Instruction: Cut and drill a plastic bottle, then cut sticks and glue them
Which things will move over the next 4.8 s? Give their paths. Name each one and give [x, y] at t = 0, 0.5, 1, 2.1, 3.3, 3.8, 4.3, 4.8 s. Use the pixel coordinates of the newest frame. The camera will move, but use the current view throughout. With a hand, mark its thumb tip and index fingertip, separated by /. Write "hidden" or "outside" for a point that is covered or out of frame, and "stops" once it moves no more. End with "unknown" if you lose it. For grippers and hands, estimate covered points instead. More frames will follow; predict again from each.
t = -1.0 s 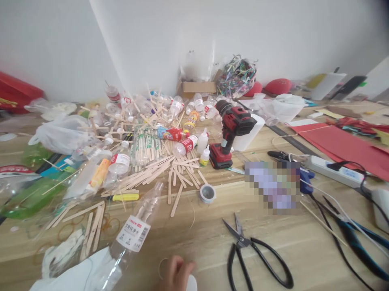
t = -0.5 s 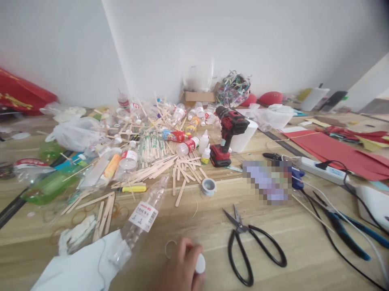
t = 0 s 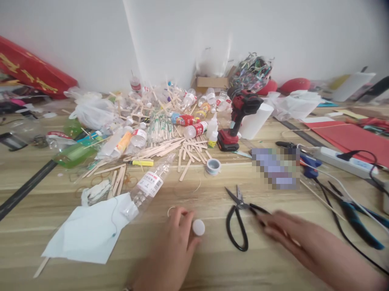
black-handled scissors: [244, 210] [241, 206] [233, 222] [217, 212] [220, 210] [217, 208] [212, 207] [208, 208]
white plastic bottle cap: [199, 227] [200, 225] [198, 223] [199, 221] hidden hidden [198, 216] [200, 217]
left hand: [189, 237]/[196, 218] [194, 233]/[200, 227] [229, 236]/[229, 244] [195, 227]/[201, 219] [190, 219]/[195, 215] [192, 219]/[195, 215] [196, 221]/[196, 211] [195, 223]/[196, 211]
right hand: [262, 220]/[251, 209] [254, 204]/[237, 194] [242, 219]/[234, 220] [223, 213]/[220, 214] [221, 213]/[220, 214] [218, 210]/[217, 212] [216, 209]/[209, 206] [216, 208]/[209, 209]

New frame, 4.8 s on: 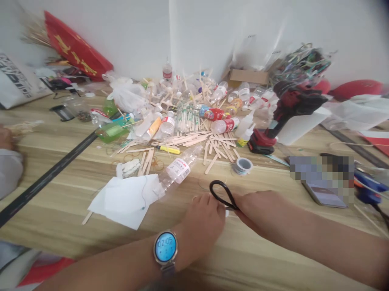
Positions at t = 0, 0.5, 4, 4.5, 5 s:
black-handled scissors: [234, 207] [237, 206] [246, 222] [251, 224] [227, 234]
white plastic bottle cap: [227, 213] [227, 213] [221, 211] [218, 209] [215, 221]
left hand: [220, 218]/[221, 207] [218, 214]/[220, 210] [215, 229]/[220, 220] [206, 210]/[208, 195] [207, 207]/[214, 224]
right hand: [245, 209]/[235, 208] [242, 206]/[238, 207] [219, 224]/[238, 230] [234, 221]/[249, 238] [241, 233]/[237, 238]

